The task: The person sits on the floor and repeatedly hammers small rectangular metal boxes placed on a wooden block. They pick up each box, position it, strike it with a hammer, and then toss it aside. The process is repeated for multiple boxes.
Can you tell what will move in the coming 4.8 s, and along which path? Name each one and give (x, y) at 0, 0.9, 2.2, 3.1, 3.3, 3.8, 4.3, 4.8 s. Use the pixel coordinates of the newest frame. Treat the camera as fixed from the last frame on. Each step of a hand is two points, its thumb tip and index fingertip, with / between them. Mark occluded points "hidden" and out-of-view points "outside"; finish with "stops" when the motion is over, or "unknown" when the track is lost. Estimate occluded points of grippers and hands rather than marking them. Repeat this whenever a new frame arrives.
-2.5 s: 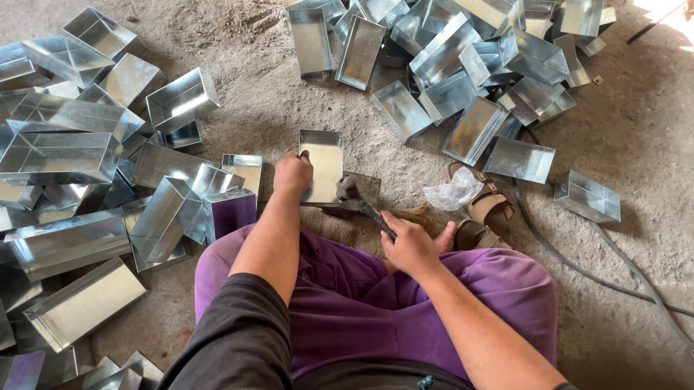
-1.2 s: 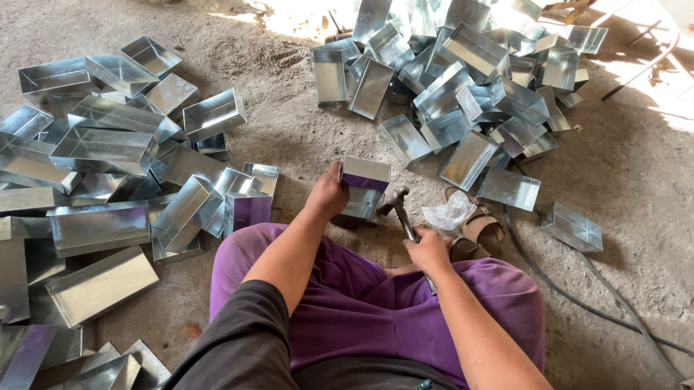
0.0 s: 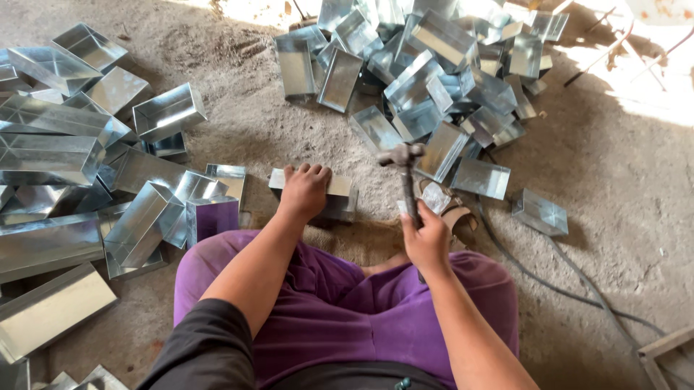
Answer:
ball-peen hammer: (409, 193) (365, 173) (401, 207) (380, 205) (383, 208) (390, 208) (382, 218) (394, 216)
rectangular metal box: (314, 193) (352, 198) (316, 202) (317, 205) (316, 202) (313, 198) stops
left hand: (323, 181)/(327, 176) (334, 189)/(340, 173) (338, 229)/(318, 176) (312, 231)/(328, 179) (313, 229)/(328, 176) (310, 228)/(322, 171) (307, 219)/(314, 164) (316, 213)/(307, 165)
right hand: (403, 214)/(408, 201) (381, 194)/(388, 169) (401, 228)/(408, 212) (381, 221)/(386, 203) (383, 221)/(388, 204) (383, 222)/(389, 205) (376, 234)/(380, 216) (386, 234)/(392, 217)

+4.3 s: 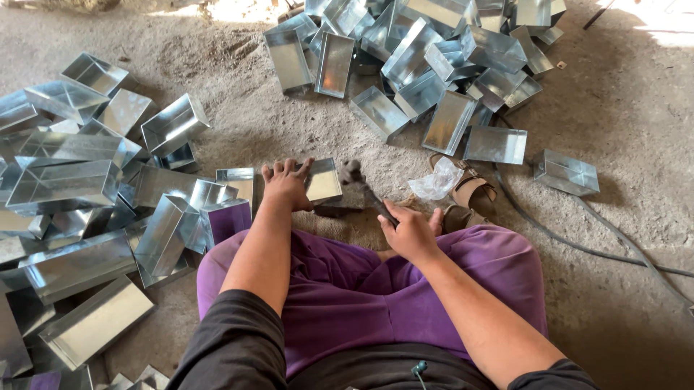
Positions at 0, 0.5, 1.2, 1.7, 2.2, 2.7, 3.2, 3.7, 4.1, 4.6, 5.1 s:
ball-peen hammer: (375, 202) (385, 199) (379, 194) (391, 207) (392, 206) (393, 209) (380, 219) (372, 228) stops
rectangular metal box: (308, 184) (312, 187) (302, 192) (316, 185) (313, 186) (314, 187) (315, 171) (384, 211) (423, 157) (476, 86) (532, 9)
left hand: (311, 211)/(311, 154) (317, 203)/(305, 156) (307, 188)/(283, 173) (318, 213)/(317, 158) (348, 211)/(321, 155) (321, 198)/(318, 152) (323, 199)/(304, 141) (379, 237)/(387, 180) (343, 163)/(330, 144) (338, 170)/(325, 151) (278, 156)/(260, 145)
right hand: (379, 217)/(382, 199) (389, 217)/(394, 199) (382, 217)/(386, 199) (387, 216)/(390, 208) (390, 214)/(394, 203) (389, 215)/(391, 208) (376, 228)/(378, 229) (395, 228)/(418, 169) (564, 111)/(673, 82) (468, 127)/(513, 104) (406, 197)/(411, 175)

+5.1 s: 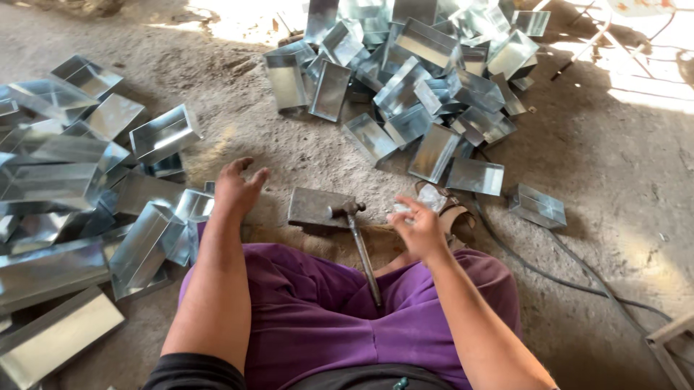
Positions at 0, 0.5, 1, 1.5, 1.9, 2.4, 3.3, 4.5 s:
ball-peen hammer: (359, 245) (359, 245) (359, 245) (359, 245) (367, 242) (379, 226) (365, 190) (376, 203)
rectangular metal box: (191, 217) (191, 217) (180, 226) (212, 187) (281, 187) (301, 206) (305, 206) (300, 199)
left hand: (267, 170)/(249, 158) (221, 178)/(198, 178) (224, 191)/(201, 196) (234, 170)/(223, 174) (315, 190)/(304, 188) (321, 238)/(318, 183) (303, 229)/(315, 177) (303, 227)/(302, 171)
right hand: (391, 218)/(397, 196) (365, 238)/(369, 226) (361, 244)/(366, 229) (354, 242)/(360, 222) (351, 239)/(356, 232) (371, 228)/(369, 221) (363, 209)/(361, 192) (365, 221)/(368, 208)

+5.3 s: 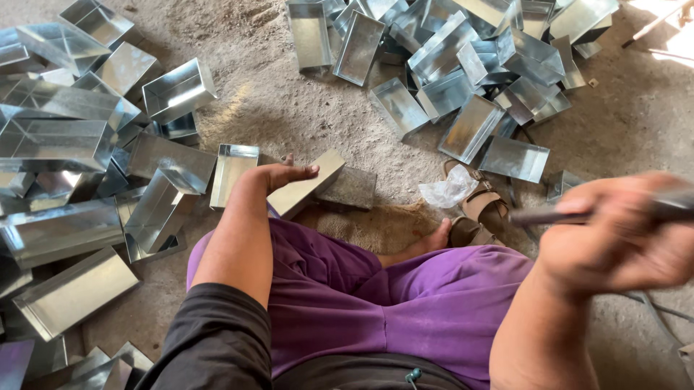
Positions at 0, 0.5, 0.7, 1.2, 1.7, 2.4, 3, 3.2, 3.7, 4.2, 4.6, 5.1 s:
ball-peen hammer: (634, 210) (417, 157) (477, 163) (414, 182) (639, 230) (413, 181) (423, 199) (426, 183) (386, 189) (417, 203) (428, 186) (409, 174)
rectangular metal box: (305, 185) (301, 185) (303, 186) (313, 175) (343, 155) (348, 150) (334, 161) (325, 173) (326, 174) (328, 183) (356, 172) (360, 172)
left hand: (318, 174)/(302, 161) (312, 174)/(283, 152) (314, 175)/(286, 154) (323, 183)/(303, 133) (352, 186)/(326, 127) (351, 186)/(325, 127) (336, 194)/(324, 133) (332, 202)/(322, 143) (330, 203)/(323, 143) (322, 164)/(321, 164) (338, 165)/(339, 143) (340, 167)/(339, 145)
right hand: (621, 195)/(608, 202) (411, 172)/(425, 148) (449, 178)/(456, 163) (409, 193)/(417, 172) (583, 209)/(637, 193) (410, 194)/(419, 166) (411, 202)/(412, 185) (417, 192)/(421, 173) (388, 203)/(389, 182) (409, 203)/(408, 191) (421, 197)/(434, 174) (400, 180)/(405, 163)

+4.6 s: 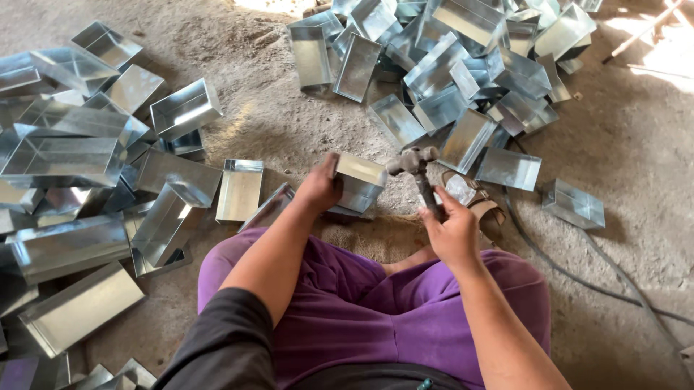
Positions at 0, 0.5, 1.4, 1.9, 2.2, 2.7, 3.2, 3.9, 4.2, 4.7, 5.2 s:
ball-peen hammer: (427, 196) (409, 184) (392, 146) (375, 173) (402, 176) (429, 200) (392, 200) (426, 188) (418, 184) (471, 174) (443, 189)
rectangular metal box: (356, 184) (360, 184) (360, 188) (357, 181) (354, 183) (336, 191) (324, 198) (328, 181) (346, 175) (345, 181) (325, 186)
left hand: (338, 177)/(338, 156) (339, 179)/(338, 157) (340, 184)/(335, 160) (341, 181)/(337, 162) (333, 178)/(330, 163) (321, 176)/(308, 165) (315, 180)/(301, 172) (311, 173)/(300, 150) (322, 163)/(326, 149) (327, 165)/(331, 152) (333, 175)/(340, 170)
right hand: (420, 207)/(433, 185) (400, 190)/(405, 173) (390, 164)/(397, 140) (372, 184)/(377, 160) (397, 191)/(401, 170) (419, 198)/(419, 197) (389, 202)/(389, 190) (416, 187)/(415, 183) (411, 189)/(413, 181) (459, 185)/(460, 171) (428, 193)/(427, 195)

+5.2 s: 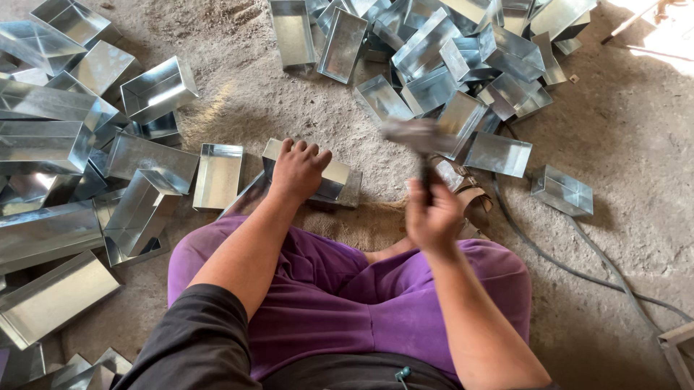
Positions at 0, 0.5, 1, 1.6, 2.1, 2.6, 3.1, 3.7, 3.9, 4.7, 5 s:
ball-peen hammer: (425, 177) (403, 182) (391, 185) (378, 195) (562, 199) (400, 179) (410, 177) (394, 185) (390, 186) (370, 201) (408, 191)
rectangular metal box: (308, 172) (307, 175) (312, 170) (308, 171) (298, 185) (297, 183) (328, 154) (330, 156) (330, 155) (309, 172) (310, 173)
left hand: (316, 161)/(323, 156) (307, 159)/(310, 152) (319, 207)/(317, 140) (311, 202)/(313, 141) (306, 182)/(280, 176) (305, 182)/(281, 173) (331, 191)/(303, 129) (332, 189)/(307, 131) (334, 191)/(308, 132) (316, 205)/(308, 141) (336, 156)/(297, 132)
right hand: (409, 181)/(408, 182) (396, 188)/(401, 179) (380, 187)/(382, 182) (372, 198)/(379, 195) (529, 220)/(546, 184) (393, 190)/(391, 176) (402, 184)/(403, 178) (394, 194)/(398, 184) (394, 192)/(394, 187) (366, 203)/(370, 198) (405, 182)/(396, 185)

